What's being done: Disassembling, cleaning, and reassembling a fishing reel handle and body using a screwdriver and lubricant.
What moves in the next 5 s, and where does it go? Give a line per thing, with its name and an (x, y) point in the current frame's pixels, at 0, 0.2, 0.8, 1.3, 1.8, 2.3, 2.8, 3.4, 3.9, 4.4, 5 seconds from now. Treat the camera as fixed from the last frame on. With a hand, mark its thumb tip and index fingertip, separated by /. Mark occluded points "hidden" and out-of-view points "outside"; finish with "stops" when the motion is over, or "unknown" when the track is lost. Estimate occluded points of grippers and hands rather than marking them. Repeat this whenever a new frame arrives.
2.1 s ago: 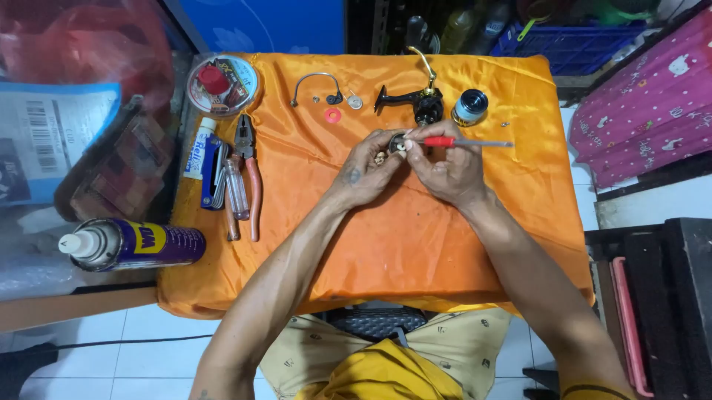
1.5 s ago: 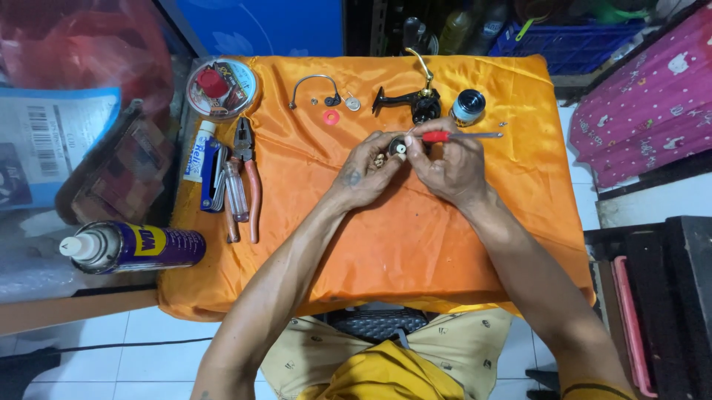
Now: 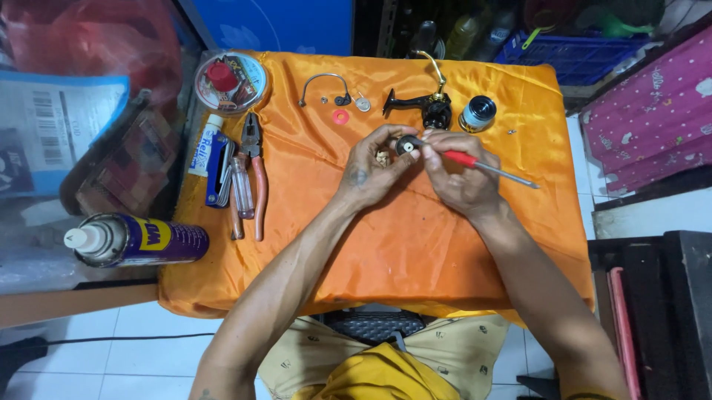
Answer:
red-grip screwdriver: (461, 159) (451, 154) (446, 151) (456, 151) (465, 155) (454, 162) (453, 161) (452, 160) (464, 152) stops
left hand: (419, 154)/(419, 127) (420, 155)/(420, 128) (413, 159)/(412, 138) (417, 156)/(414, 135) (414, 155)/(411, 133) (420, 159)/(418, 138) (417, 157)/(407, 145) (417, 155)/(410, 145) (410, 151)/(394, 141) (407, 146)/(387, 140) (417, 146)/(413, 116)

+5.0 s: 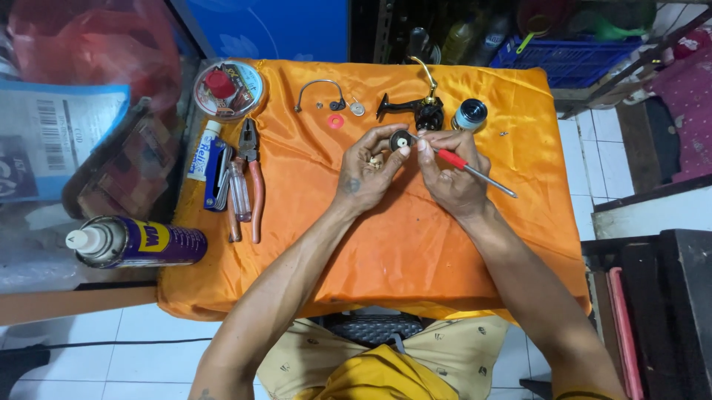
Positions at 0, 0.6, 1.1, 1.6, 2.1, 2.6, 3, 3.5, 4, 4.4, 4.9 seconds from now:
round dark reel gear: (400, 141) (395, 135) (365, 119) (376, 122) (372, 120) (394, 139) (414, 155) (402, 147) stops
red-grip screwdriver: (452, 159) (476, 141) (415, 186) (425, 201) (412, 175) (431, 159) (459, 141) (436, 153) (447, 141) (432, 157) (430, 153)
crumpled stained tissue wad: (375, 161) (374, 159) (370, 158) (379, 155) (388, 152) (406, 139) (434, 130) (417, 146) (422, 140) (416, 152) (414, 146)
left hand: (410, 150)/(405, 121) (402, 142)/(398, 119) (366, 120)/(369, 113) (383, 128)/(378, 108) (379, 123)/(374, 102) (402, 143)/(407, 131) (413, 157)/(418, 147) (401, 148)/(402, 142) (397, 140)/(403, 143) (394, 137)/(399, 150) (395, 133)/(405, 153)
right hand: (420, 138)/(430, 146) (441, 130)/(451, 135) (384, 170)/(389, 170) (404, 172)/(394, 164) (386, 161)/(387, 147) (406, 144)/(404, 121) (434, 135)/(424, 123) (408, 154)/(403, 134) (428, 134)/(412, 128) (406, 155)/(398, 127) (407, 147)/(401, 139)

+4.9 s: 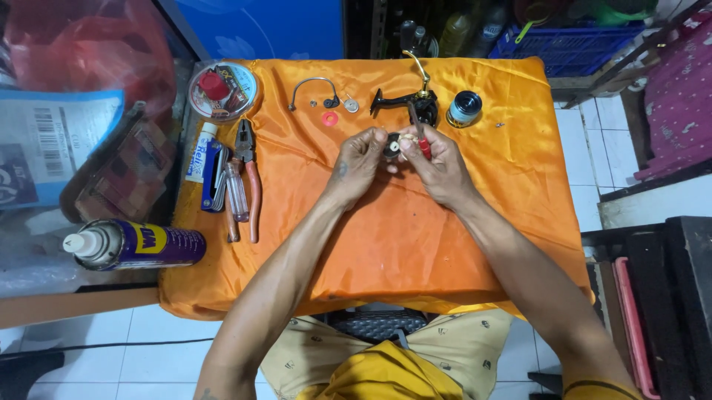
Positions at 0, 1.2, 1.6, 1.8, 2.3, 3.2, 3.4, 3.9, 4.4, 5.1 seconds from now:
round dark reel gear: (393, 144) (402, 144) (394, 134) (367, 118) (383, 129) (385, 145) (386, 152) (379, 156) (384, 157) (390, 152)
red-grip screwdriver: (424, 147) (434, 142) (429, 142) (433, 150) (463, 180) (414, 145) (416, 145) (406, 159) (414, 155) (420, 150)
crumpled stained tissue wad: (407, 140) (416, 140) (410, 136) (416, 160) (443, 189) (397, 144) (398, 145) (391, 156) (395, 152) (404, 152)
left hand: (387, 128)/(398, 147) (394, 140)/(401, 140) (395, 137)/(404, 133) (358, 122)/(370, 125) (375, 130)/(387, 135) (370, 135)/(390, 148) (368, 135)/(388, 155) (361, 128)/(393, 147) (373, 131)/(400, 163) (382, 151)/(384, 168)
right hand: (400, 142)/(395, 134) (410, 138)/(404, 127) (410, 133)/(406, 119) (416, 154)/(411, 145) (445, 183)/(435, 176) (396, 141)/(382, 126) (394, 140)/(383, 127) (383, 156)/(372, 137) (391, 152)/(387, 147) (397, 144)/(385, 131)

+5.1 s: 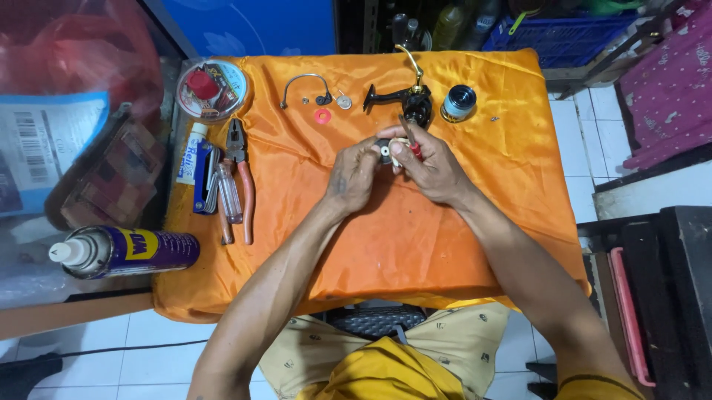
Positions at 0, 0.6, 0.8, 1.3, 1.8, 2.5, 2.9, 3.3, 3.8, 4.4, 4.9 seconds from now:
round dark reel gear: (385, 151) (382, 147) (383, 150) (381, 143) (384, 148) (353, 129) (377, 146) (378, 148) (388, 137) stops
red-grip screwdriver: (415, 149) (414, 152) (413, 155) (410, 155) (418, 149) (382, 180) (416, 165) (421, 168) stops
crumpled stained tissue wad: (398, 151) (395, 156) (396, 157) (393, 154) (397, 154) (379, 172) (368, 183) hidden hidden hidden hidden
left hand: (376, 150)/(379, 168) (378, 136)/(386, 156) (371, 131)/(397, 147) (383, 145)/(391, 147) (389, 146)/(388, 156) (344, 119)/(371, 137) (366, 130)/(375, 156) (357, 134)/(377, 151) (364, 130)/(388, 140) (377, 133)/(390, 123) (376, 141)/(386, 128)
right hand: (391, 143)/(379, 131) (389, 148)/(380, 126) (390, 150)/(374, 129) (388, 150)/(373, 128) (394, 141)/(384, 135) (366, 178)/(354, 160) (376, 165)/(383, 126) (377, 160)/(382, 132) (387, 151)/(396, 121) stops

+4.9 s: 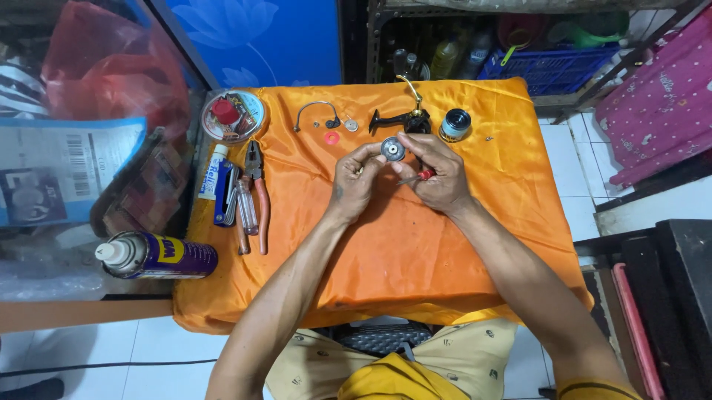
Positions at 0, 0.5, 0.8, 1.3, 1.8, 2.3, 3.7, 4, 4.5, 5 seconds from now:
round dark reel gear: (393, 149) (392, 148) (389, 149) (357, 144) (364, 147) (361, 149) (366, 147) (366, 151) stops
red-grip screwdriver: (426, 173) (424, 171) (421, 171) (434, 140) (474, 197) (458, 188) (502, 166) stops
WD-40 spray can: (162, 256) (162, 256) (162, 256) (162, 256) (162, 256) (162, 256) (162, 256) (147, 258) (385, 156) (423, 179)
left hand: (383, 156)/(393, 145) (382, 149)/(390, 134) (382, 145)/(396, 135) (344, 137)/(375, 132) (350, 136)/(384, 141) (349, 135)/(379, 142) (355, 139)/(382, 137) (356, 141)/(384, 142) (361, 133)/(402, 144) (359, 134)/(387, 155)
right hand: (393, 162)/(399, 135) (389, 161)/(398, 136) (388, 160)/(396, 143) (423, 132)/(417, 114) (456, 197)/(455, 184) (450, 193)/(448, 183) (276, 235)/(273, 180) (136, 292)/(111, 231) (380, 171)/(455, 64) (387, 183)/(378, 137)

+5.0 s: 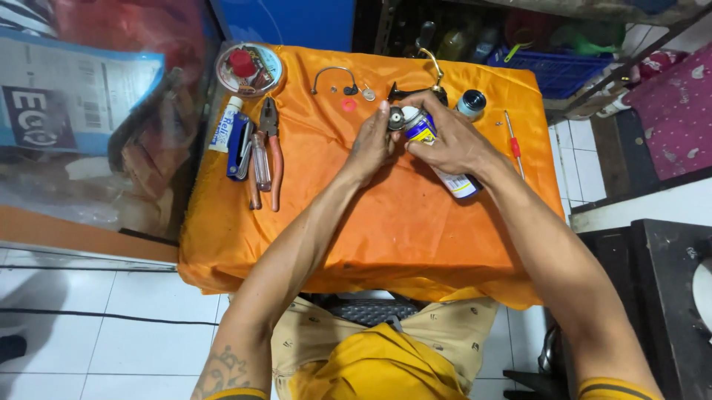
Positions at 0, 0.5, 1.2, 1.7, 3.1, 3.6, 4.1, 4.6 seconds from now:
red-grip screwdriver: (515, 147) (515, 147) (515, 147) (515, 147) (515, 147) (520, 147) (452, 116) (467, 119)
crumpled stained tissue wad: hidden hidden (389, 141) hidden (376, 137) (374, 136) (380, 135) hidden
WD-40 spray can: (438, 153) (443, 152) (444, 145) (330, 142) (185, 213) stops
left hand: (386, 98)/(408, 125) (388, 104)/(410, 115) (387, 106)/(409, 119) (382, 113)/(397, 116) (378, 112)/(404, 106) (377, 113)/(402, 103) (385, 105)/(400, 104) (397, 109)/(413, 111)
right hand: (407, 150)/(403, 104) (414, 149)/(403, 109) (415, 144)/(405, 99) (294, 165)/(309, 95) (448, 144)/(453, 123) (515, 152)/(519, 143) (434, 116)/(432, 104) (446, 121)/(440, 121)

